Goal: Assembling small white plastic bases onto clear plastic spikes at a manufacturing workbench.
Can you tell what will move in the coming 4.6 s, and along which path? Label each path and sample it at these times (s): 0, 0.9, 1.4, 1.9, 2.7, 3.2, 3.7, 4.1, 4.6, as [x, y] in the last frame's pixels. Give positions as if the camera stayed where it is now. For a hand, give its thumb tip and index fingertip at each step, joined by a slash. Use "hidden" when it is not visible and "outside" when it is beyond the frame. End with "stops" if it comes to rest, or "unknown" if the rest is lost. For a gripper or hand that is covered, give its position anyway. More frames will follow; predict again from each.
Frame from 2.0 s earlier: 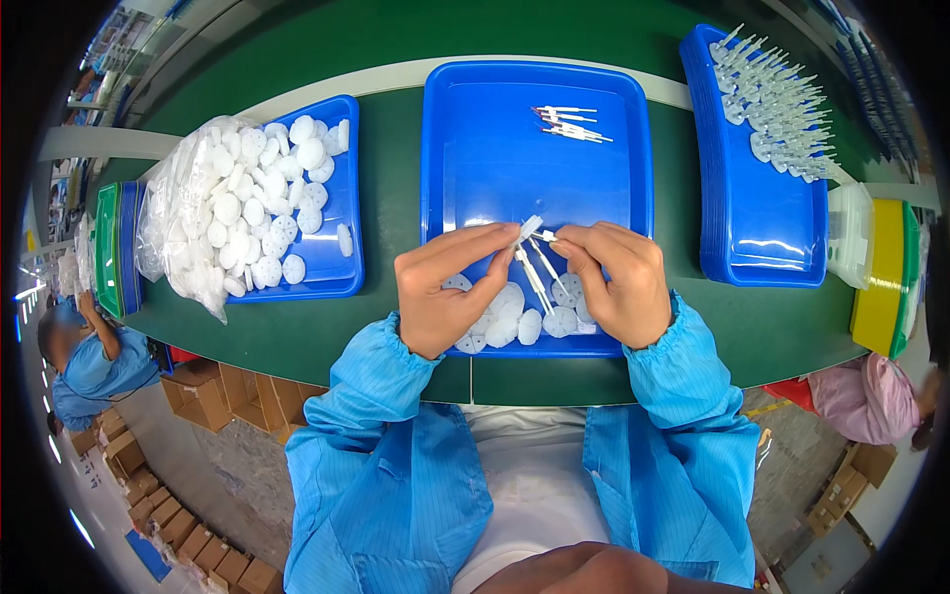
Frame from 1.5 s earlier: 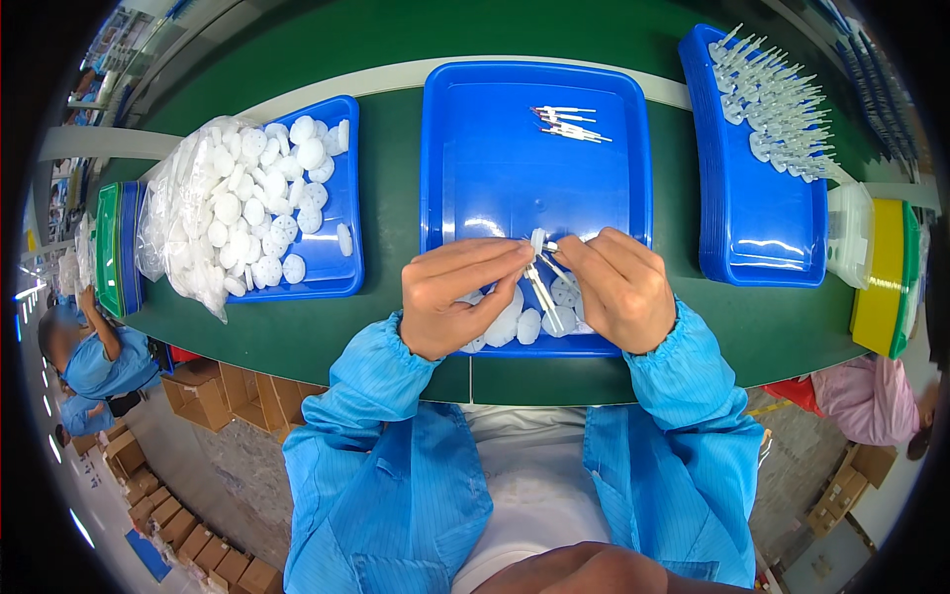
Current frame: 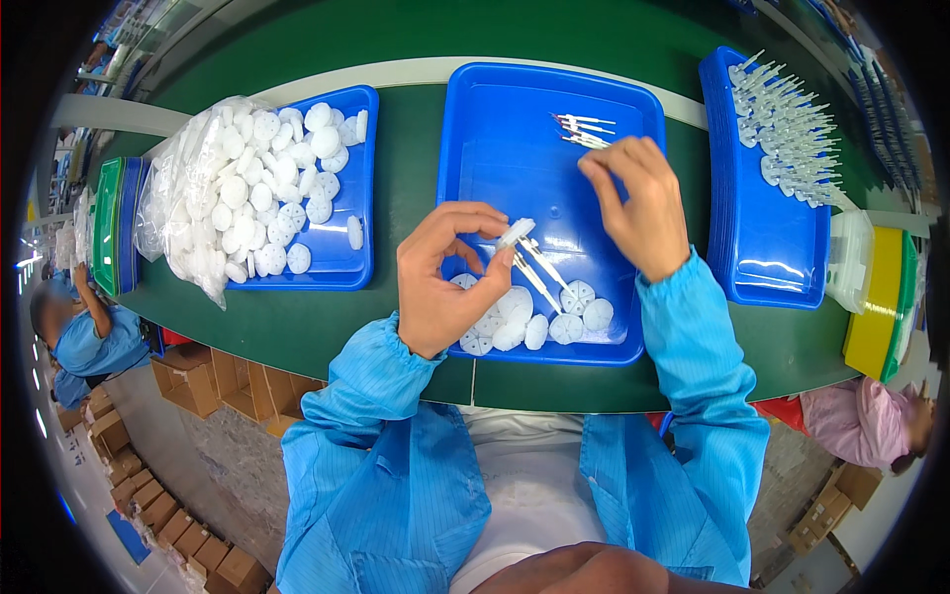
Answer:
white plastic disc base: [515, 233] [532, 229] [536, 230] [544, 234] [553, 259] [555, 261] [791, 220] [775, 197] [753, 168]
thin white spike: [591, 143] [577, 241] [566, 243] [563, 247] [574, 269] [574, 269] hidden hidden hidden
left hand: [505, 252]/[500, 230] [512, 251]/[517, 216] [509, 253]/[515, 224] [513, 260]/[521, 234] [532, 288]/[543, 251] [536, 290]/[551, 247] [542, 348]/[564, 303] [539, 348]/[554, 304] [569, 320]/[577, 279]
right hand: [593, 168]/[594, 166] [589, 259]/[590, 241] [578, 258]/[582, 245] [575, 259]/[576, 244] [575, 285]/[581, 260] [578, 283]/[585, 263] [803, 229]/[800, 215] [747, 161]/[736, 143] [587, 168]/[594, 164]

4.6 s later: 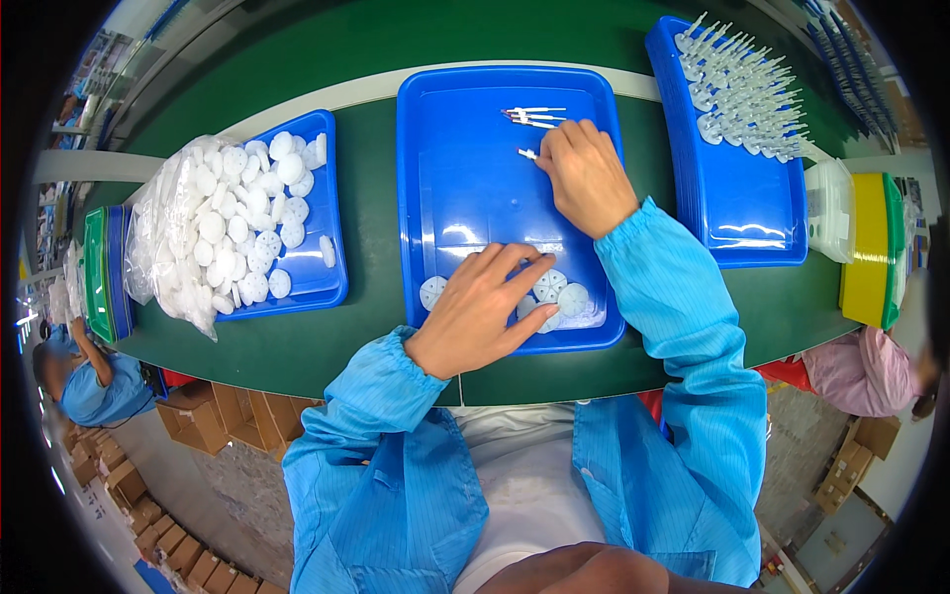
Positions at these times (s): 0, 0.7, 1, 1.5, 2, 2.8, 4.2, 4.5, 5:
white plastic disc base: hidden [495, 237] [494, 232] [503, 227] [517, 246] [519, 253] [485, 226] [489, 226] [492, 222]
thin white spike: [530, 154] [532, 249] [527, 240] [529, 241] [535, 247] [543, 262] [489, 261] [491, 261] [509, 262]
left hand: [545, 310]/[547, 268] [490, 250]/[493, 216] [488, 251]/[486, 215] [489, 254]/[491, 231] [500, 272]/[504, 249] [514, 287]/[514, 241] [476, 248]/[471, 213] stops
right hand: [545, 158]/[551, 153] [543, 264]/[543, 242] [542, 255]/[543, 238] [541, 258]/[542, 240] [555, 261]/[550, 242] [545, 274]/[547, 252] [548, 229]/[551, 218] [556, 239]/[560, 225] [534, 255]/[533, 229]

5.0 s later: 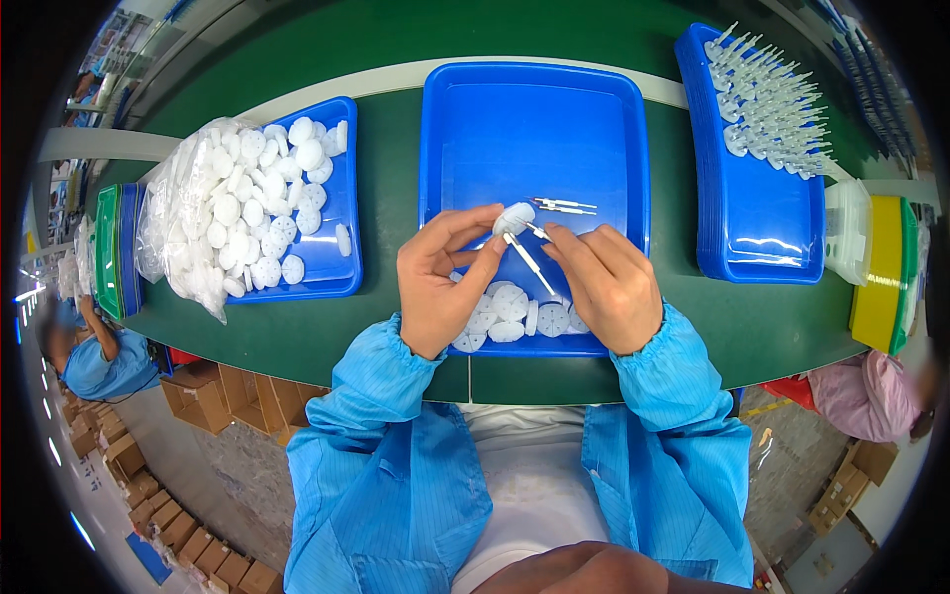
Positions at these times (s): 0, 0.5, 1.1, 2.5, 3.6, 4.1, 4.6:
white plastic disc base: [514, 220] [532, 226] [546, 243] [503, 229] [521, 220] [536, 237] [538, 250]
thin white spike: [528, 261] [540, 273] [556, 293] [511, 269] [531, 270] [544, 293] hidden
thin white spike: [542, 233] [551, 236] [562, 252] [511, 258] hidden hidden hidden
thin white spike: [568, 209] [568, 209] [568, 209] [551, 222] [549, 235] [558, 242] [562, 263]
left hand: [500, 245]/[497, 208] [507, 252]/[514, 230] [521, 274]/[531, 254] [492, 245]/[481, 207] [500, 249]/[501, 222] [509, 266]/[518, 240] [519, 273]/[526, 245]
right hand: [554, 255]/[555, 229] [562, 252]/[566, 239] [572, 266]/[574, 248] [567, 226]/[572, 216] [562, 253]/[564, 238] [571, 255]/[572, 243] [566, 272]/[566, 254]

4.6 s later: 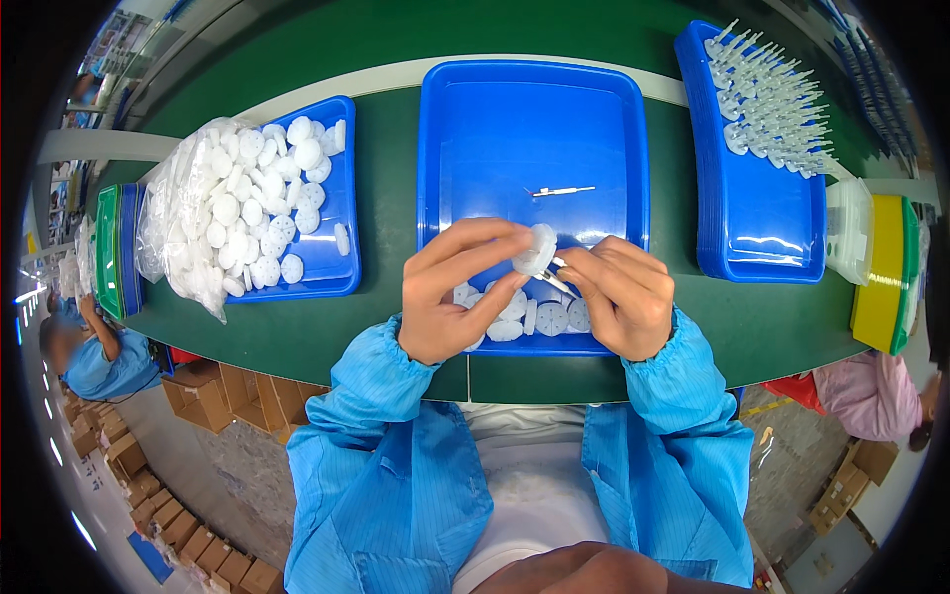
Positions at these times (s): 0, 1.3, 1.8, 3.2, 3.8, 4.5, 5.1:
white plastic disc base: [536, 249] [494, 228] [511, 225] [526, 228] [534, 233] [540, 253] [548, 257]
thin white spike: hidden [503, 270] [513, 271] [530, 277] [536, 284] hidden hidden
thin white spike: [560, 263] [515, 265] [526, 270] [542, 270] [553, 272] hidden hidden
thin white spike: [564, 190] [556, 190] [556, 238] [554, 242] [558, 241] [561, 262] [554, 272]
left hand: [516, 273]/[523, 245] [483, 242]/[477, 208] [495, 243]/[492, 207] [501, 251]/[506, 231] [508, 261]/[512, 240] [521, 276]/[531, 252] [525, 283]/[548, 248]
right hand: [564, 271]/[564, 253] [559, 199]/[565, 191] [569, 247]/[566, 217] [569, 256]/[563, 245] [570, 256]/[566, 244] [564, 271]/[567, 251] [568, 277]/[568, 262]

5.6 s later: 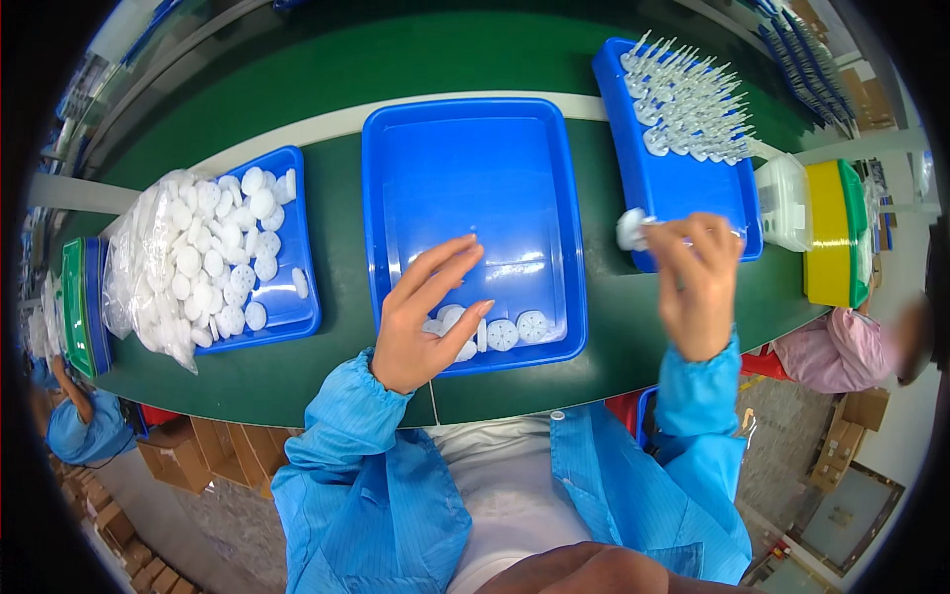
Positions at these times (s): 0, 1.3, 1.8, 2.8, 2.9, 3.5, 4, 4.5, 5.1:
white plastic disc base: [632, 229] hidden hidden [691, 220] stops
clear plastic box of spikes: hidden hidden hidden [484, 231] [485, 232] [494, 215] stops
clear plastic lid with label: hidden hidden hidden [482, 222] [483, 223] [485, 206] [489, 214] [488, 214] [537, 243]
left hand: [482, 306]/[483, 251] [452, 246]/[453, 231] [445, 236]/[447, 222] [462, 282]/[405, 163] [463, 282]/[397, 162] [477, 257]/[390, 145] [474, 247]/[416, 157] [468, 243]/[420, 160] [469, 263]/[434, 162]

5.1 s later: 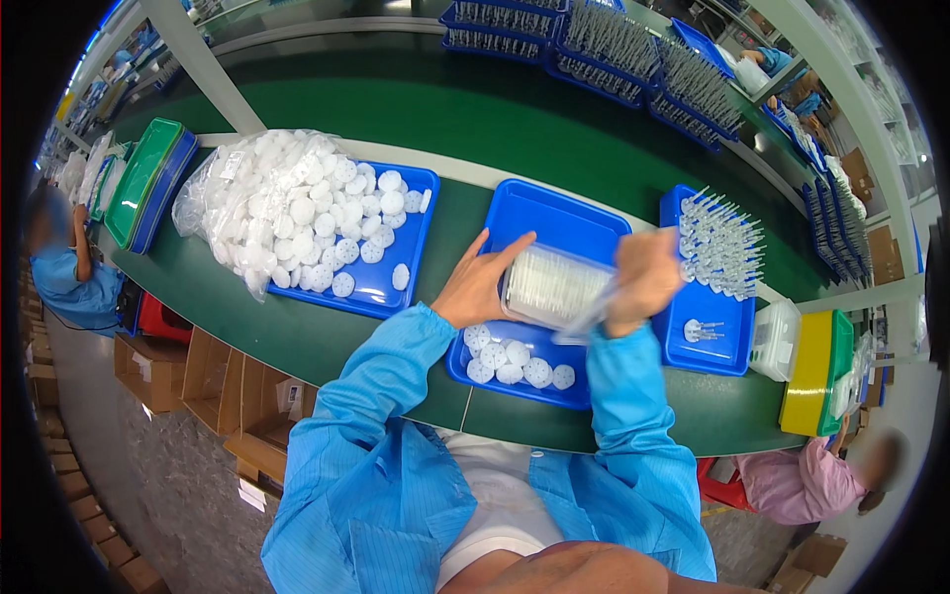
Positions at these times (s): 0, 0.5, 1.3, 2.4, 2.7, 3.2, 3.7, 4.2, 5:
clear plastic lid with label: [597, 309] [669, 376] [653, 391] [254, 414] [257, 397] hidden hidden hidden hidden
thin translucent packing sheet: [557, 284] [557, 284] [575, 271] hidden hidden hidden hidden hidden hidden
left hand: [527, 316]/[532, 235] [541, 329]/[554, 260] [572, 291]/[577, 279] [267, 434]/[257, 423] [288, 396]/[261, 386] [434, 354]/[435, 315] [563, 270]/[559, 227] [590, 314]/[586, 267] [598, 262]/[594, 265]
right hand: [658, 235]/[628, 269] [771, 312]/[727, 353] [723, 311]/[692, 360] [657, 347]/[618, 376] [631, 327]/[616, 342] [620, 324]/[619, 307] [589, 353]/[595, 340] [575, 362]/[584, 349] [592, 292]/[600, 282]

